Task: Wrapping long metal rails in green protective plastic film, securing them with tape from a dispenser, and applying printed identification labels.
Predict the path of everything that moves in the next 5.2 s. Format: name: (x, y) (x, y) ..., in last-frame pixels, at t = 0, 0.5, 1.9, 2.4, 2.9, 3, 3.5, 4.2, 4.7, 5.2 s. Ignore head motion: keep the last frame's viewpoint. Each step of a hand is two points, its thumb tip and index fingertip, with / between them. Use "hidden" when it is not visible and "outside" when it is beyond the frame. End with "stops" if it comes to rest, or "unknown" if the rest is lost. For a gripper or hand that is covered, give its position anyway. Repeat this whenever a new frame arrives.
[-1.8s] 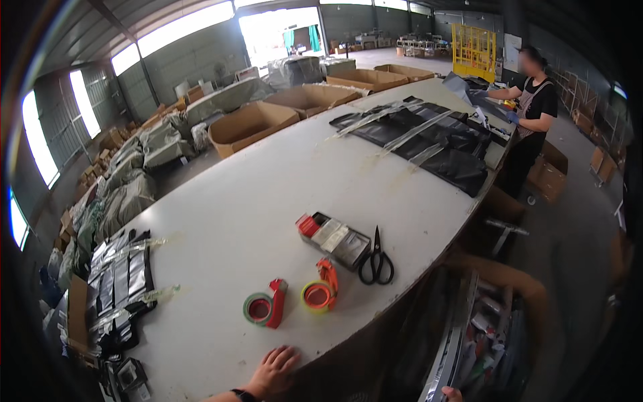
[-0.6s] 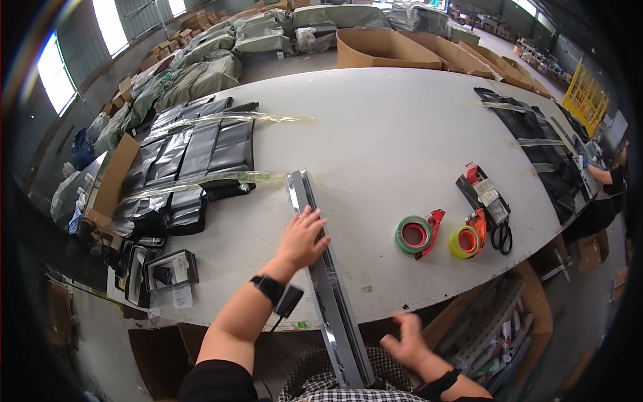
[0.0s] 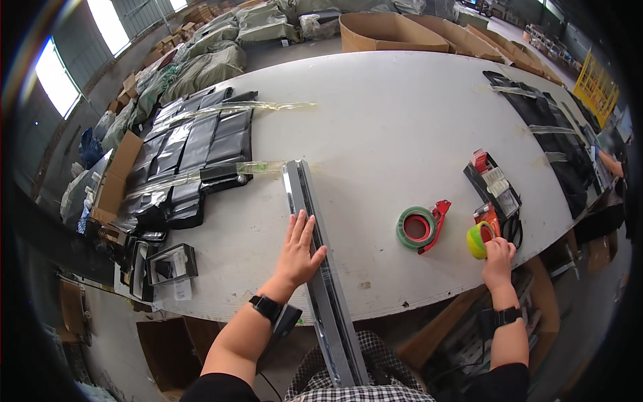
bundle of long gray metal rails: (320, 269) (308, 276) (330, 281) (330, 281) (330, 281) (330, 281) (323, 287) (331, 289) (319, 281) (312, 265)
orange tape dispenser with yellowish tape: (484, 233) (475, 280) (376, 339) (365, 331) (358, 333) (365, 332) (375, 327) (364, 328) (350, 305) (353, 310)
left hand: (324, 248)/(310, 218) (318, 291)/(288, 251) (351, 324)/(352, 327) (349, 321)/(349, 322) (333, 305)/(329, 305) (324, 281)/(320, 282) (326, 270)/(324, 264) (325, 309)/(332, 261) (314, 299)/(320, 256) (304, 287)/(309, 244)
right hand: (486, 259)/(486, 247) (463, 309)/(483, 273) (404, 341)/(380, 333) (359, 356)/(374, 322) (354, 359)/(371, 328) (367, 359)/(384, 328) (377, 354)/(391, 324) (359, 350)/(378, 325) (349, 333)/(368, 301) (359, 336)/(364, 295)

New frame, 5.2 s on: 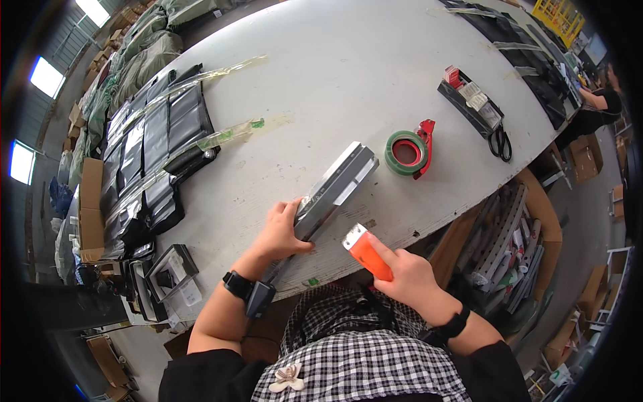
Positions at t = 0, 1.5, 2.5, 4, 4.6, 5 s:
bundle of long gray metal rails: (311, 219) (401, 248) (338, 218) (373, 212) (380, 209) (366, 205)
orange tape dispenser with yellowish tape: (370, 254) (529, 251) (415, 344) (443, 250) (470, 257) (536, 287)
left hand: (309, 245)/(300, 198) (397, 259)/(443, 217) (371, 333)/(368, 336) (405, 266)/(433, 241) (405, 264)/(431, 240) (401, 262)/(426, 235)
right hand: (381, 280)/(375, 236) (532, 257)/(521, 228) (428, 339)/(414, 319) (420, 249)/(425, 242) (472, 242)/(446, 236) (495, 303)/(505, 257)

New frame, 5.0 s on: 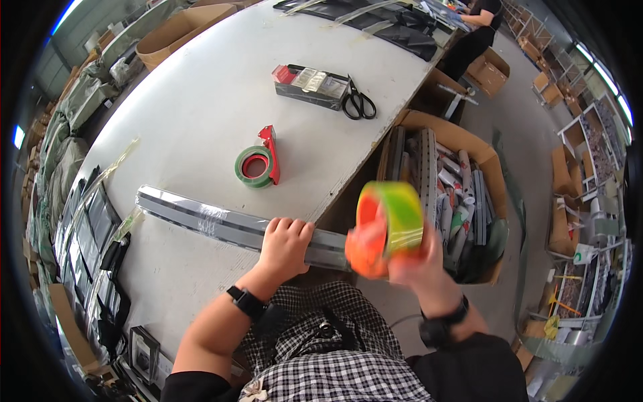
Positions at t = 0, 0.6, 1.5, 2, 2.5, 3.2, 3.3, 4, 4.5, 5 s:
bundle of long gray metal rails: (244, 229) (241, 240) (243, 233) (244, 229) (244, 229) (244, 229) (244, 229) (250, 219) (251, 214) (267, 215)
orange tape dispenser with yellowish tape: (384, 231) (326, 137) (326, 137) (368, 174) (381, 243) (357, 212) (351, 224) (385, 216) (381, 256) (345, 143)
left hand: (304, 264)/(311, 229) (352, 273)/(345, 252) (159, 201)/(140, 157) (153, 201)/(145, 201) (354, 293)/(353, 290) (328, 287)/(323, 292) (324, 287)/(317, 290) (301, 257)/(316, 221) (304, 253)/(319, 219) (343, 269)/(352, 227)
right hand: (379, 266)/(376, 211) (326, 179)/(331, 159) (345, 188)/(339, 155) (371, 184)/(373, 169) (390, 229)/(383, 224) (359, 191)/(354, 195) (358, 201)/(348, 210) (416, 222)/(373, 197) (380, 289)/(371, 243) (335, 167)/(336, 150)

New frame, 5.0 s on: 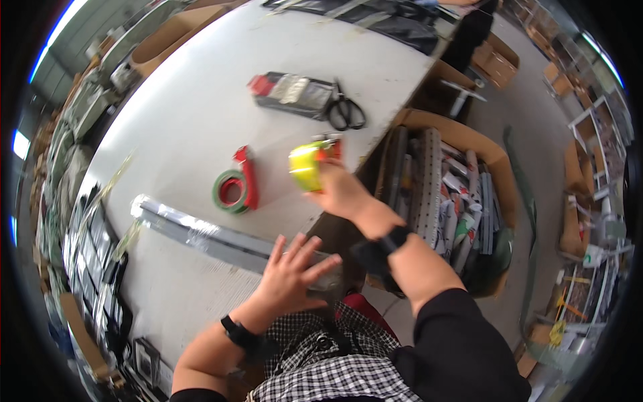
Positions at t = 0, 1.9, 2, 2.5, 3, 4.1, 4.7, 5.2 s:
bundle of long gray metal rails: (236, 247) (218, 252) (218, 252) (218, 252) (218, 252) (244, 318) (266, 339) (279, 344)
orange tape dispenser with yellowish tape: (314, 163) (288, 159) stops
long green plastic sleeve: hidden (198, 203) (195, 231) (113, 249) (113, 251) (141, 233) (166, 220) (178, 211)
thin translucent plastic strip: hidden (369, 245) (396, 263) hidden hidden hidden hidden hidden
left hand: (318, 297)/(325, 257) (110, 185)/(125, 183) (97, 217)/(108, 215) (88, 273)/(94, 258) (151, 327)/(145, 322) (225, 305)/(198, 279) (211, 294)/(210, 295) (222, 294)/(220, 296)
right hand: (304, 191)/(304, 174) (419, 256)/(429, 256) (454, 281)/(459, 285) (299, 236)/(297, 194) (129, 246)/(110, 235) (325, 353)/(315, 303) (348, 369)/(335, 321) (361, 372)/(347, 329)

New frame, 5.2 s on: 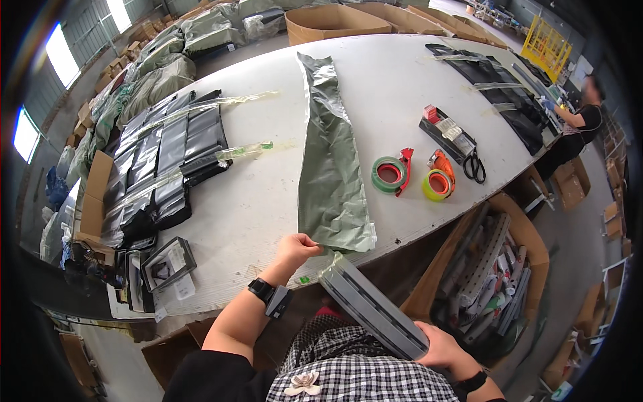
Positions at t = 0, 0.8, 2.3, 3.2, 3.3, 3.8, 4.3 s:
bundle of long gray metal rails: (374, 307) (373, 305) (377, 310) (381, 297) (373, 285) (367, 256) (324, 224)
long green plastic sleeve: (332, 161) (346, 162) (358, 167) (342, 160) (341, 154) (345, 128) (321, 124)
left hand: (320, 247)/(315, 249) (325, 247)/(320, 249) (339, 256)/(339, 252) (344, 269)/(344, 258) (326, 242)/(319, 234) (315, 199)/(305, 192) (303, 208)/(301, 205)
right hand: (408, 364)/(414, 324) (400, 362)/(411, 322) (405, 366)/(414, 326) (386, 335)/(397, 297) (382, 328)/(394, 290) (369, 297)/(384, 266) (319, 195)/(341, 196)

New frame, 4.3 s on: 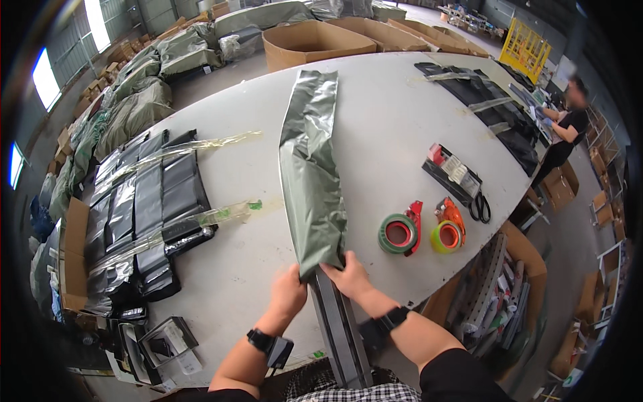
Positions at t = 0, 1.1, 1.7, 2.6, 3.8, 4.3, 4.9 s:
long green plastic sleeve: (312, 176) (300, 173) stops
small white label: hidden hidden hidden hidden (463, 178) (464, 193) (465, 199)
left hand: (302, 277)/(300, 274) (361, 260)/(354, 255) (491, 237)/(482, 237) (423, 164)/(420, 152) (420, 157)/(413, 154) (424, 147)/(422, 143) (416, 149)/(408, 145)
right hand: (320, 264)/(342, 258) (462, 201)/(461, 199) (466, 166)/(463, 167) (457, 196)/(456, 194) (469, 180)/(472, 178) (469, 195)/(472, 193) (470, 201)/(472, 199)

